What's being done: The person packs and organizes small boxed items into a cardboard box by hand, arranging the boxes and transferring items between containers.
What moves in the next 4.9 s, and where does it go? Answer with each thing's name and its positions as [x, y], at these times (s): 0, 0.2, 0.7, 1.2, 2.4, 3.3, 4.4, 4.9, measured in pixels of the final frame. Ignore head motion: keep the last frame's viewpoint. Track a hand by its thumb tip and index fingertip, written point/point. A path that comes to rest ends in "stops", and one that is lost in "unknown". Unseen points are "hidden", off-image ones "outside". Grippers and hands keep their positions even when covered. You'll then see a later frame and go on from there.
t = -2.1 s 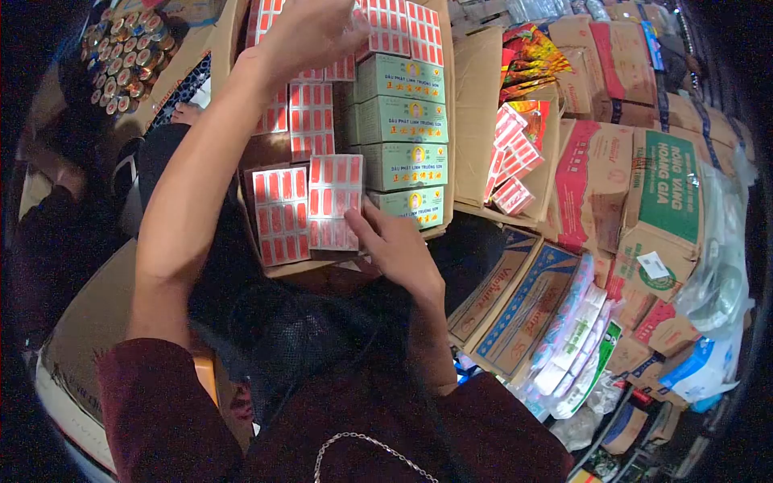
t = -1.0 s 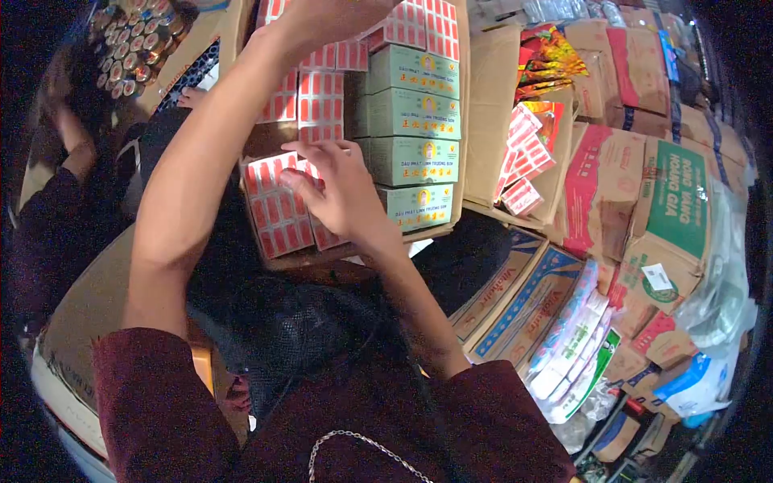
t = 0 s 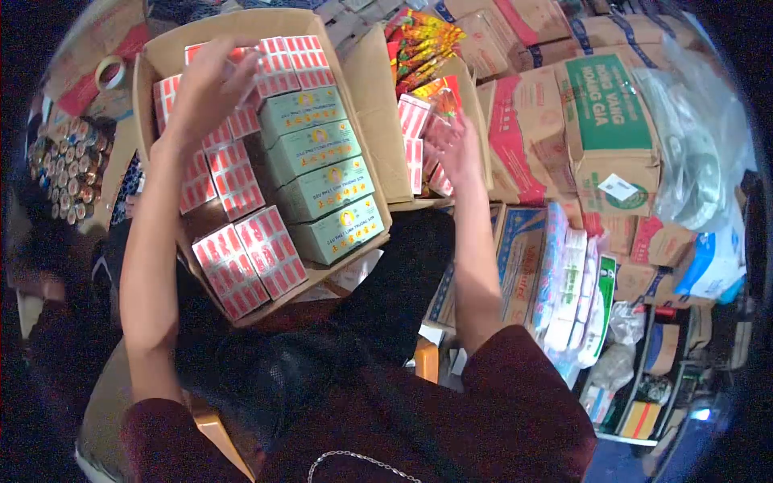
red-and-white wrapped pack of small boxes: [414, 117] [413, 115] [358, 97] [199, 208] [207, 205] stops
red-and-white wrapped pack of small boxes: [413, 165] [413, 165] [413, 165] [413, 165] [416, 153] [254, 164] [251, 181] [251, 181]
red-and-white wrapped pack of small boxes: [437, 137] [437, 137] [437, 137] [437, 137] [437, 137] [437, 137] [436, 141] [401, 98]
red-and-white wrapped pack of small boxes: hidden hidden [216, 92] [218, 95] [233, 88] [204, 79] stops
left hand: [249, 59]/[250, 46] [243, 61]/[242, 49] [215, 29]/[219, 26] [218, 38]/[215, 41] [239, 55]/[239, 51] [251, 133]/[233, 140] [250, 116]/[254, 106] [177, 33]/[185, 30]
right hand: [465, 112]/[444, 115] [429, 94]/[421, 109] [381, 115]/[393, 63] [215, 223]/[182, 182] [401, 161]/[412, 154] [235, 169]/[270, 111] [448, 139]/[457, 133] [392, 119]/[432, 80]

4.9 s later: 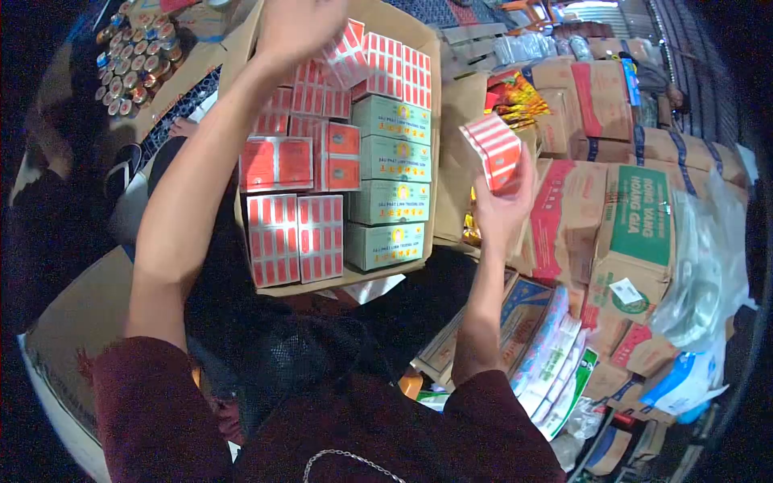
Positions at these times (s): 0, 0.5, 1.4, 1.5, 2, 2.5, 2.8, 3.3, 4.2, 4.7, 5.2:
red-and-white wrapped pack of small boxes: [493, 151] [278, 93] stops
red-and-white wrapped pack of small boxes: [347, 53] [347, 53] [347, 53] [347, 53] [343, 53] [346, 53] [354, 59] [368, 61] [360, 90] [354, 104] [346, 93]
red-and-white wrapped pack of small boxes: [490, 220] [490, 220] [490, 220] [490, 220] [490, 220] [490, 220] [490, 220] [490, 220] [490, 220] [490, 220] [484, 204]
left hand: outside outside outside outside [314, 36]/[290, 36] [342, 46]/[303, 24] [364, 45]/[329, 11] [384, 58]/[341, 28] [361, 126]/[354, 62] [362, 100]/[374, 65] [393, 91]/[400, 65]
right hand: [480, 166]/[526, 148] [292, 122]/[307, 60] [291, 69]/[305, 57] [288, 79]/[302, 71] [302, 103]/[308, 86] [334, 148]/[347, 117] [336, 151]/[348, 122] [342, 152]/[355, 130] [340, 149]/[400, 114] [407, 156]/[441, 145] [469, 209]/[496, 204]

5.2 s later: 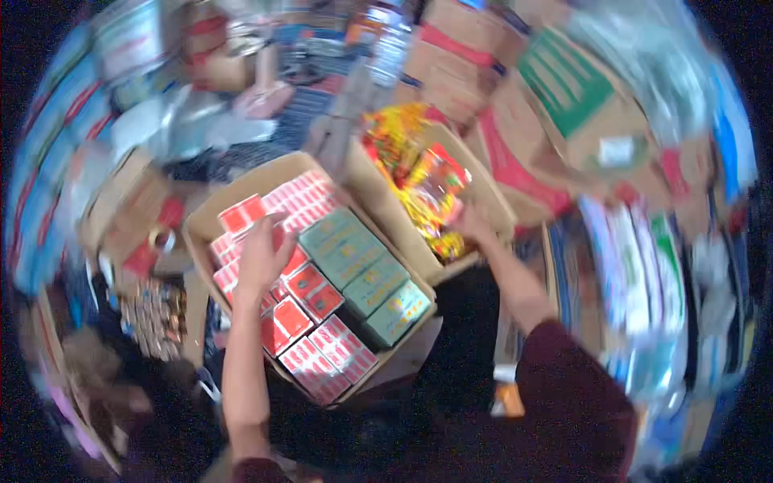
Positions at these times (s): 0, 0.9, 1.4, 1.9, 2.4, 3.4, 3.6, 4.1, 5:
red-and-white wrapped pack of small boxes: [452, 215] [370, 241] [189, 218] [217, 232] [205, 229] [220, 237] [220, 237] [216, 228] [214, 229]
left hand: [293, 234]/[282, 215] [354, 270]/[330, 225] [206, 219]/[176, 222] [231, 243]/[201, 220] [225, 229]/[184, 221] [212, 227]/[191, 212] [211, 234]/[197, 221] [220, 239]/[204, 219] [224, 235]/[211, 230]
right hand: [446, 229]/[463, 203] [420, 214]/[408, 204] [480, 241]/[482, 227] [483, 259]/[482, 254] [481, 260]/[479, 256] [481, 260]/[478, 255] [480, 260]/[478, 255] [479, 263]/[478, 257] [472, 264]/[472, 256]

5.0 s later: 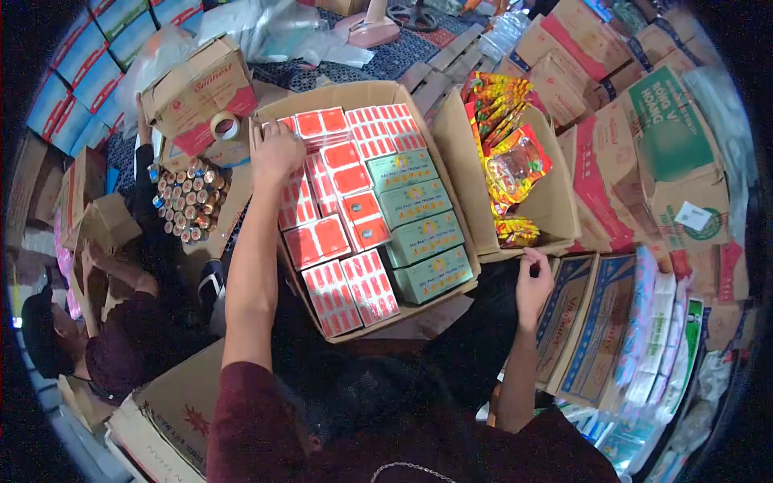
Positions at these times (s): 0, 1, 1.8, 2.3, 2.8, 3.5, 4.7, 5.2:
red-and-white wrapped pack of small boxes: [332, 298] [332, 298] [332, 298] [332, 298] [332, 298] [332, 298] [364, 281] [364, 299]
left hand: [292, 136]/[280, 127] [319, 163]/[290, 141] [324, 161]/[313, 155] [329, 162]/[313, 154] [340, 177]/[328, 164] [421, 251]/[394, 213] [383, 303]/[355, 266] [381, 323]/[377, 280]
right hand: [527, 257]/[530, 249] [451, 129]/[438, 119] [526, 165]/[518, 162] [499, 150]/[534, 149] [547, 153]/[551, 150] [506, 146]/[508, 129] [389, 303]/[402, 296] [396, 314]/[394, 251]

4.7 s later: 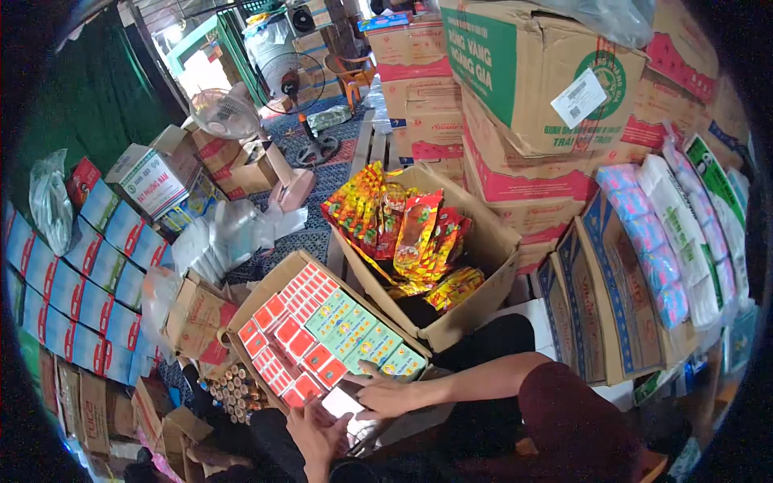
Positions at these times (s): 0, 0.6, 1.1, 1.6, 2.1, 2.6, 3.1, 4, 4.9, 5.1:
red-and-white wrapped pack of small boxes: hidden hidden [343, 321] [462, 255] [435, 254] stops
red-and-white wrapped pack of small boxes: [342, 407] [342, 419] [301, 352] [429, 299] [409, 299] stops
red-and-white wrapped pack of small boxes: [302, 392] [302, 392] [302, 392] [302, 392] [302, 391] [310, 385] [343, 374] [435, 275] stops
red-and-white wrapped pack of small boxes: [325, 365] [325, 365] [325, 365] [325, 365] [325, 365] [325, 365] [325, 365] [356, 332] [427, 229] [427, 229]
left hand: [348, 419]/[314, 403] [348, 434]/[322, 408] [330, 364]/[289, 335] [441, 301]/[429, 271] [303, 395]/[273, 370] [322, 398]/[296, 363] [303, 372]/[297, 363] [295, 368]/[281, 354] [297, 365]/[278, 361] [296, 369]/[270, 366]
right hand: [360, 416]/[378, 404] [371, 421]/[334, 382] [347, 378]/[363, 326] [348, 385]/[343, 361] [347, 368]/[345, 357] [347, 362]/[343, 355] [348, 399]/[332, 372] [365, 324]/[345, 335] [357, 326]/[343, 326] [355, 338]/[345, 335]

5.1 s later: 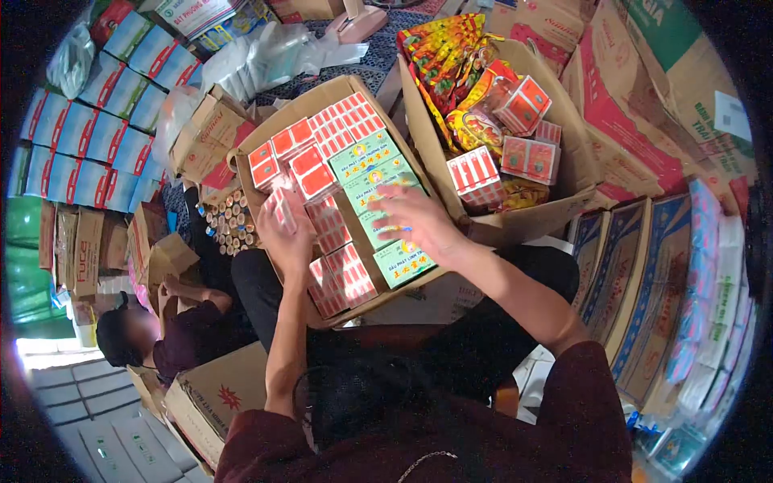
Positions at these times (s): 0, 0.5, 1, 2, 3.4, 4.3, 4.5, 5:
red-and-white wrapped pack of small boxes: [475, 178] [475, 178] [475, 178] [475, 178] [475, 178] [475, 178] [471, 168] [399, 231]
red-and-white wrapped pack of small boxes: [286, 208] [399, 186] [523, 170] stops
red-and-white wrapped pack of small boxes: [325, 287] [325, 287] [325, 285] [460, 111] stops
red-and-white wrapped pack of small boxes: [353, 274] [353, 274] [353, 274] [353, 275] [535, 120] hidden hidden hidden
red-and-white wrapped pack of small boxes: [329, 222] [329, 222] [329, 222] [329, 222] [335, 261] [532, 122] stops
left hand: [301, 212]/[272, 201] [325, 262]/[302, 241] [332, 287]/[317, 262] [368, 272]/[326, 250] [317, 256]/[310, 251] [366, 240]/[359, 225] [374, 251]/[366, 232] [412, 272]/[367, 222]
right hand: [391, 197]/[378, 188] [439, 159]/[390, 159] [398, 189]/[365, 181] [401, 192]/[372, 181] [401, 190]/[386, 190] [463, 163]/[476, 122] [460, 186]/[468, 141] [394, 251]/[414, 174]

